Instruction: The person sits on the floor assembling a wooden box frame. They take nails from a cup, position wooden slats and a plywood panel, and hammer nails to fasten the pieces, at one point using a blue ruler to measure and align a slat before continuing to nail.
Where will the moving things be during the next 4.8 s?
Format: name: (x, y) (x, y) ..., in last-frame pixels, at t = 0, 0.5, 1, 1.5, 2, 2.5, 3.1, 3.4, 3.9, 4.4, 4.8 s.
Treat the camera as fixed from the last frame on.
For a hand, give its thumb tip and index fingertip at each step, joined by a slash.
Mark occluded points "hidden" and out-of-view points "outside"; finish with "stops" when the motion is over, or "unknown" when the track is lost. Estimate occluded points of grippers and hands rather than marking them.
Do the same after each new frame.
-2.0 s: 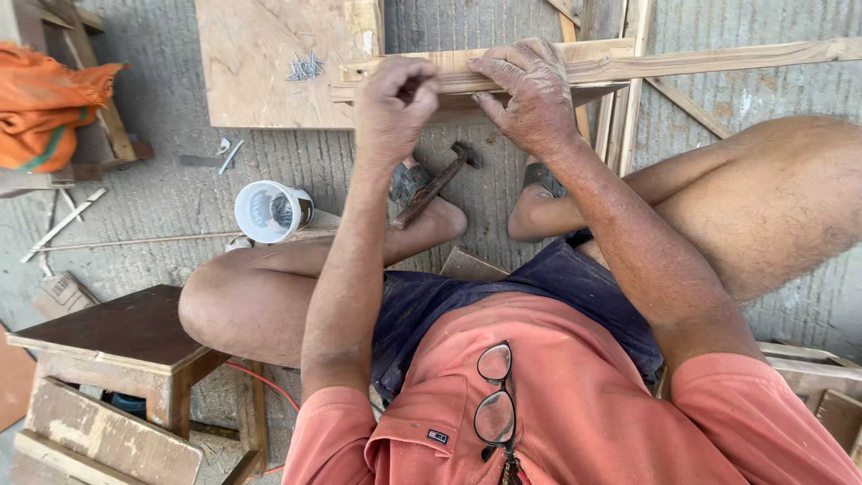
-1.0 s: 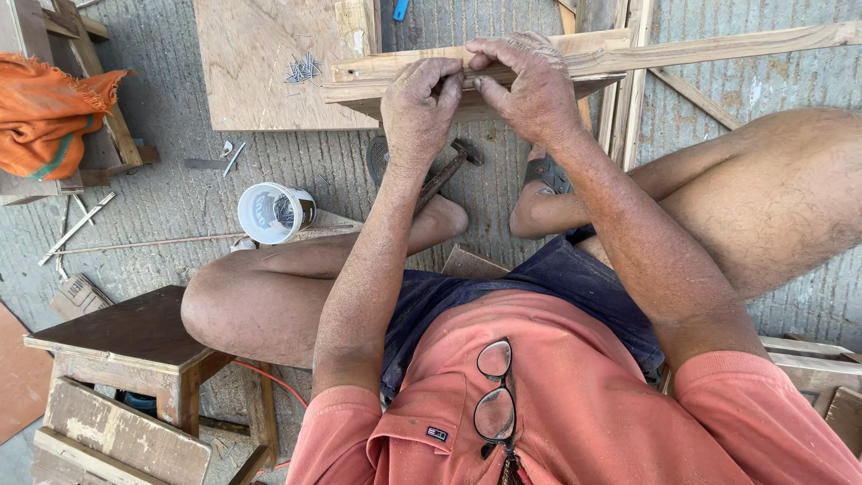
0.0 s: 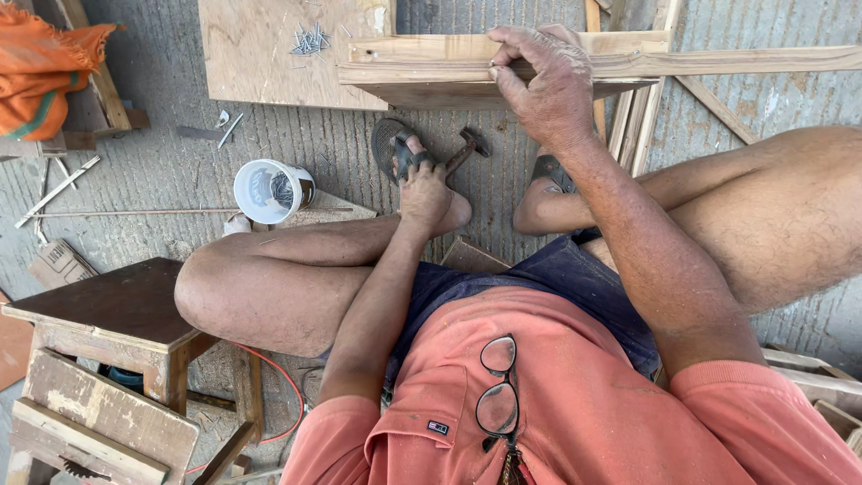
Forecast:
wooden-handled hammer: (447, 167) (450, 184) (446, 143) (453, 140) (424, 120) (426, 133) (426, 137) (454, 137) (436, 176) (452, 145) (444, 142)
left hand: (440, 179)/(440, 164) (433, 211)/(429, 196) (438, 221)/(423, 175) (438, 216)/(424, 168) (421, 200)/(403, 157) (424, 193)/(404, 152) (426, 195)/(406, 152) (435, 213)/(416, 167) (422, 244)/(409, 182) (419, 218)/(404, 166) (420, 213)/(409, 168)
right hand: (493, 69)/(492, 38) (490, 74)/(487, 43) (484, 79)/(482, 37) (481, 80)/(481, 37) (489, 91)/(494, 39) (546, 89)/(551, 59) (547, 90)/(548, 64) (545, 88)/(547, 64) (534, 92)/(538, 66) stops

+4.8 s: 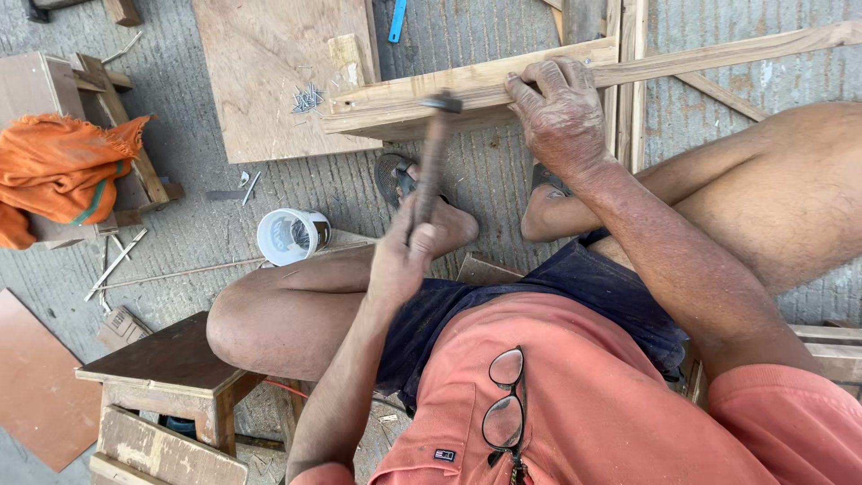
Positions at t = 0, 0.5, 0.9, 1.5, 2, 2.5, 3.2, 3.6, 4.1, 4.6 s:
wooden-handled hammer: (430, 168) (391, 170) (437, 194) (468, 182) (468, 182) (468, 182) (468, 182) (468, 182) (467, 184) (474, 214)
wooden box frame with plywood panel and long slat: (471, 94) (470, 94) (469, 93) (505, 79) (489, 99) (481, 92) (463, 91) (463, 91) (463, 93) (459, 97)
small steel nail: hidden hidden hidden hidden hidden hidden (491, 182) (508, 158) (547, 71) (526, 84)
left hand: (421, 237)/(405, 197) (410, 240)/(389, 198) (435, 244)/(423, 217) (311, 117)/(319, 125) (315, 101)/(313, 102) (264, 89)/(269, 91) (485, 183)/(482, 181) (475, 170)/(472, 163) (446, 196)/(445, 187) (466, 263)/(459, 259)
right hand: (513, 103)/(512, 86) (507, 105)/(510, 84) (510, 106)/(512, 82) (630, 87)/(631, 66) (652, 105)/(656, 61) (647, 63)/(652, 26) (499, 186)/(498, 178) (516, 163)/(508, 151) (547, 74)/(554, 63) (529, 87)/(533, 72)

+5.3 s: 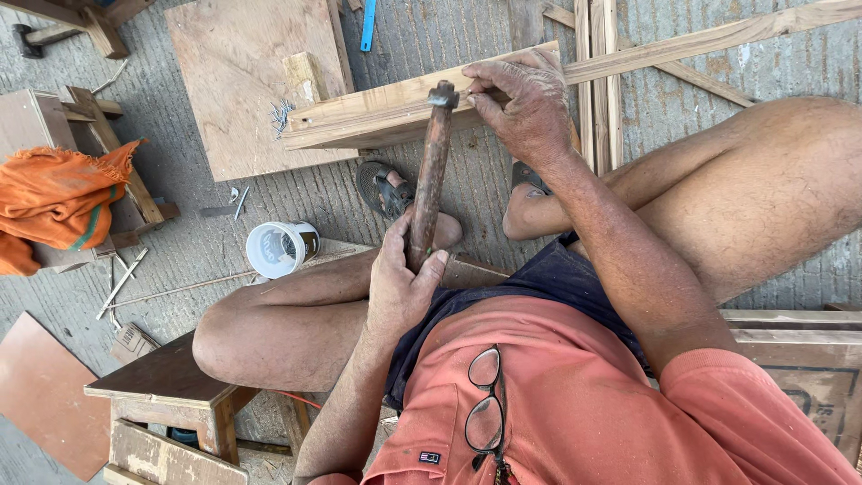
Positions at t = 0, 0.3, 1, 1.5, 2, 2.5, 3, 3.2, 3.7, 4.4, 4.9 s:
wooden-handled hammer: (431, 175) (442, 160) (416, 161) (416, 166) (410, 170) (414, 167) (434, 161) (444, 160) (429, 160) (395, 169) (434, 157)
left hand: (442, 256)/(411, 210) (444, 238)/(426, 197) (425, 235)/(407, 193) (423, 239)/(405, 200) (418, 241)/(401, 203) (421, 240)/(404, 202) (433, 242)/(413, 199) (436, 232)/(416, 190) (403, 234)/(396, 187) (394, 244)/(377, 193) (402, 235)/(390, 191)
right hand: (471, 102)/(469, 73) (474, 103)/(473, 72) (478, 114)/(479, 64) (524, 102)/(523, 75) (570, 94)/(563, 69) (566, 97)/(563, 71) (565, 92)/(560, 71) (561, 95)/(559, 75) (557, 101)/(557, 82) stops

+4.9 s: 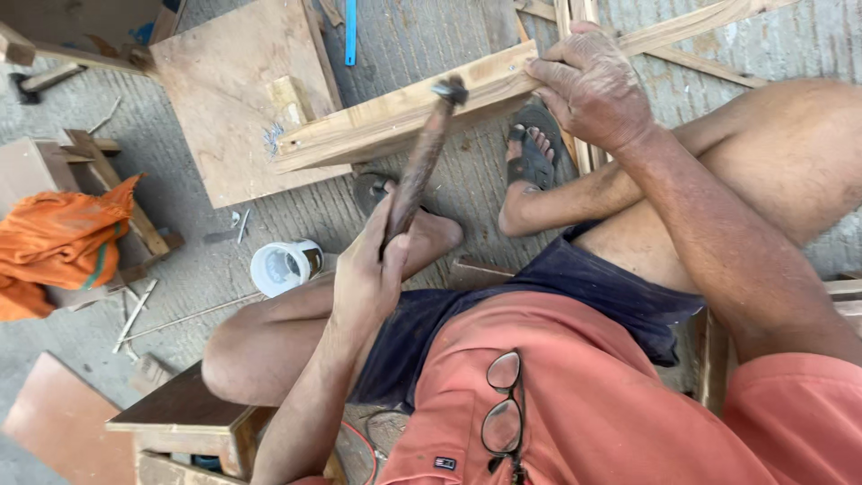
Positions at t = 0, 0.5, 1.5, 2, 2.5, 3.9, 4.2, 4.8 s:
wooden-handled hammer: (422, 162) (452, 198) (420, 203) (420, 203) (420, 203) (441, 199) (446, 198) (450, 194)
wooden box frame with plywood panel and long slat: (411, 112) (424, 103) (464, 82) (449, 79) (411, 109) stops
small steel nail: hidden hidden hidden hidden (456, 157) (540, 65) (539, 63) (525, 73)
left hand: (398, 242)/(382, 200) (431, 239)/(423, 211) (293, 113)/(292, 111) (256, 102)/(256, 102) (442, 150)/(435, 135) (422, 219)/(408, 194) (437, 220)/(421, 215) (441, 256)/(445, 251)
right hand: (536, 94)/(532, 74) (562, 79)/(557, 62) (615, 45)/(616, 20) (587, 43)/(589, 14) (515, 127)/(512, 106) (541, 68)/(544, 58) (540, 65)/(542, 54) (533, 72)/(537, 33)

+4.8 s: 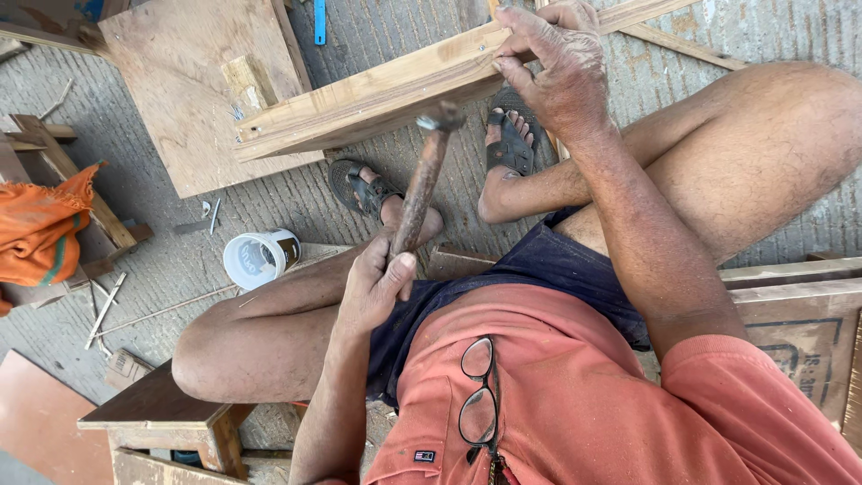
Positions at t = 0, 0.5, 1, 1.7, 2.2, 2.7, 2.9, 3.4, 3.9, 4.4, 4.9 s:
wooden-handled hammer: (422, 186) (459, 127) (428, 116) (414, 134) (449, 132) (447, 131) (375, 99) (320, 252) (432, 125) (375, 176) (248, 184)
wooden box frame with plywood panel and long slat: (377, 98) (370, 102) (371, 105) (372, 98) (368, 102) (366, 104) (372, 103) (370, 103) (373, 103) (394, 91) (397, 79)
left hand: (411, 250)/(417, 244) (442, 217)/(420, 180) (419, 207)/(404, 173) (408, 209)/(396, 181) (426, 222)/(412, 187) (414, 227)/(410, 191) (379, 215)/(371, 189) (395, 248)/(386, 206) (404, 209)/(390, 181) (341, 237)/(320, 203) (251, 215)/(236, 213)
right hand: (502, 59)/(504, 19) (491, 59)/(496, 7) (486, 74)/(495, 5) (507, 76)/(516, 40) (505, 77)/(514, 47) (493, 82)/(502, 44) (493, 87)/(500, 49) (491, 88)/(499, 49) (493, 83)/(499, 48) (518, 78)/(526, 30) (417, 116)/(389, 46)

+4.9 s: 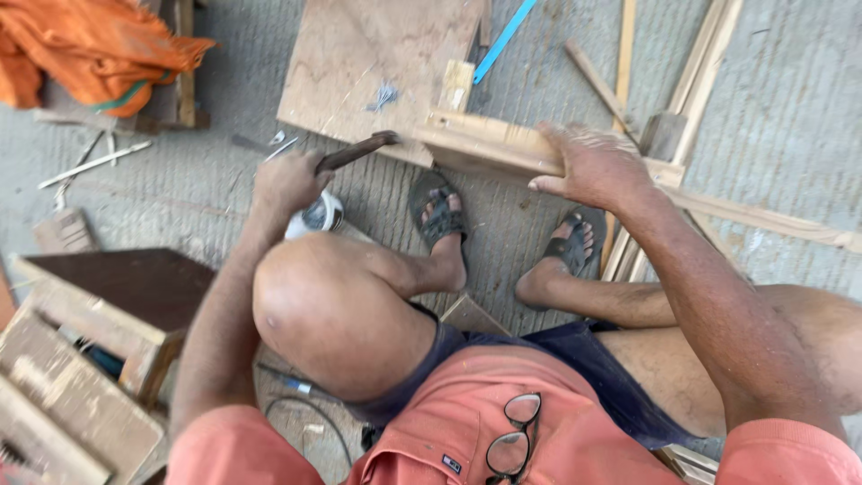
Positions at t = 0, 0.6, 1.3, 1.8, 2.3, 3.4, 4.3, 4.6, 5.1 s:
wooden box frame with plywood panel and long slat: (532, 155) (621, 154) (616, 145) (619, 154) (605, 145) (603, 147) (582, 50) (532, 82) (548, 103)
thin blue ruler-like blade: (504, 40) (504, 40) (533, 31) (515, 113) (458, 160) hidden (453, 186) (446, 212) (365, 208)
left hand: (328, 176)/(313, 167) (457, 123)/(458, 115) (498, 76)/(490, 64) (495, 170)/(495, 167) (427, 262)/(428, 258) (420, 292)/(420, 287) (418, 297)/(418, 292) (406, 318)/(406, 313) (378, 288)/(373, 279)
right hand: (536, 192)/(546, 130) (659, 166)/(667, 107) (670, 159)/(689, 98) (641, 165)/(652, 108) (622, 147)/(639, 89) (598, 147)/(623, 84) (552, 66)/(562, 24) (502, 161)/(497, 118) (497, 181)/(495, 148)

